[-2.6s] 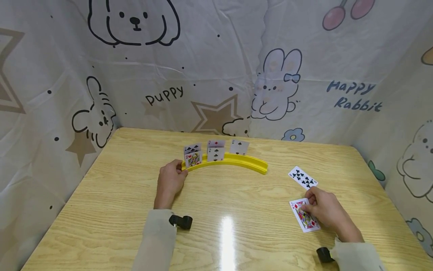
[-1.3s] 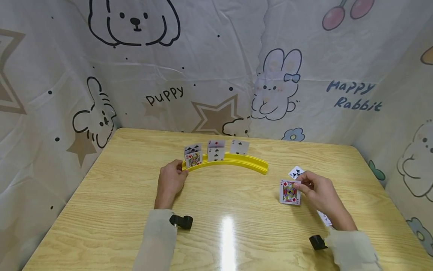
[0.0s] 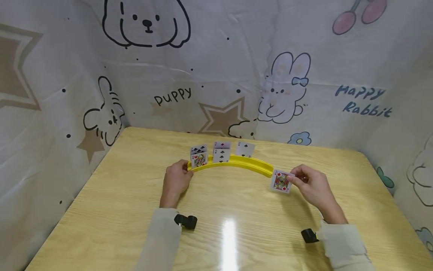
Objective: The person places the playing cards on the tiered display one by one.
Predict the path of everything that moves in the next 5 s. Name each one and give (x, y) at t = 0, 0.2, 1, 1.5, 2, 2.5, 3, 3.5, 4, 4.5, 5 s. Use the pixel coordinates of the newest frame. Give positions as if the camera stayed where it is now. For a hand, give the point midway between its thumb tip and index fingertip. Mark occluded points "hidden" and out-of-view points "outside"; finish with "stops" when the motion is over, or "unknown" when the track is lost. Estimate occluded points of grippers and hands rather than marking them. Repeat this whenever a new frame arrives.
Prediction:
jack of diamonds playing card: (281, 181) (279, 179) (269, 171) (262, 167) (255, 164) (251, 162) (246, 159) stops
right hand: (285, 175) (284, 175) (275, 168) (268, 165) (261, 161) (256, 159) (252, 157) (250, 156) stops

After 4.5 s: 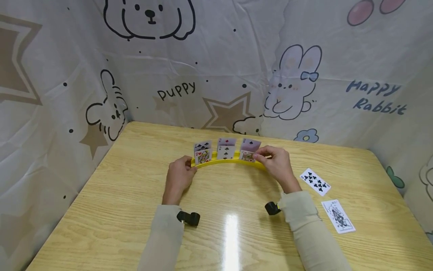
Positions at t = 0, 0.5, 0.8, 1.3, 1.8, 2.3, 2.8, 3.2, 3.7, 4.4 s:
right hand: (253, 154) (253, 155) (254, 155) (264, 155) (274, 156) (284, 161) (291, 164) (297, 166) (302, 169) (305, 169)

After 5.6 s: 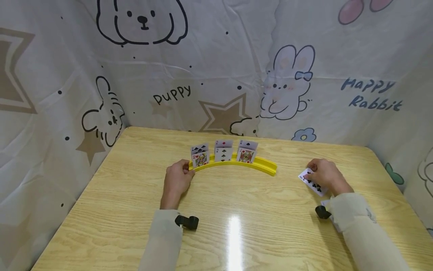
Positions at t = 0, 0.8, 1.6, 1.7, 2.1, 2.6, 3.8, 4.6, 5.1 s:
ten of clubs playing card: (313, 181) (314, 188) (309, 187) (309, 186) (303, 183) (301, 178) (291, 161) (282, 156) (277, 155)
right hand: (303, 171) (306, 174) (304, 172) (304, 171) (303, 169) (302, 165) (297, 154) (288, 150) (284, 148)

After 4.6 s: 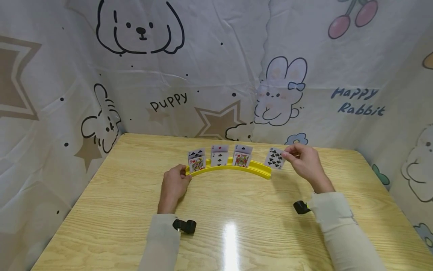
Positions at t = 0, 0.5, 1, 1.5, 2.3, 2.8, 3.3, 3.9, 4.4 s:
ten of clubs playing card: (275, 158) (271, 157) (268, 155) stops
right hand: (281, 153) (277, 152) (273, 150) (272, 150) (270, 154) (272, 158) (280, 162) (289, 172) (298, 179)

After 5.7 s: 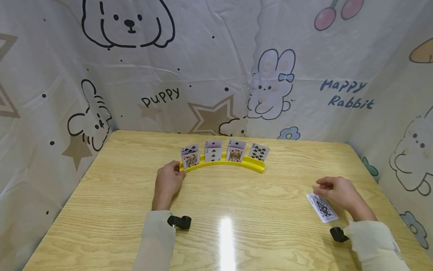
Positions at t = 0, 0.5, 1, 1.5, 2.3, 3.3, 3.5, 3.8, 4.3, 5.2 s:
joker playing card: (323, 208) (323, 208) (323, 206) (322, 207) (323, 209) (316, 196) (314, 195) (308, 190) (302, 184) (289, 175)
right hand: (312, 186) (315, 190) (315, 192) (315, 194) (318, 194) (313, 182) (312, 181) (308, 177) (304, 172) (293, 166)

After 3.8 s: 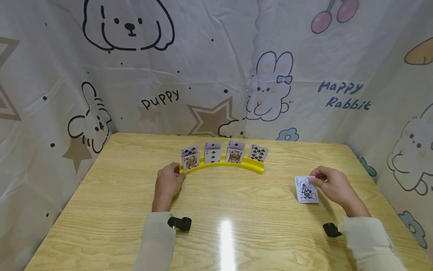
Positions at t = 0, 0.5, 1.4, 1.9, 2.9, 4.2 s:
joker playing card: (306, 190) (301, 184) (288, 175) (281, 171) (269, 164) (257, 160)
right hand: (307, 177) (303, 173) (292, 166) (287, 164) (275, 159) (264, 156)

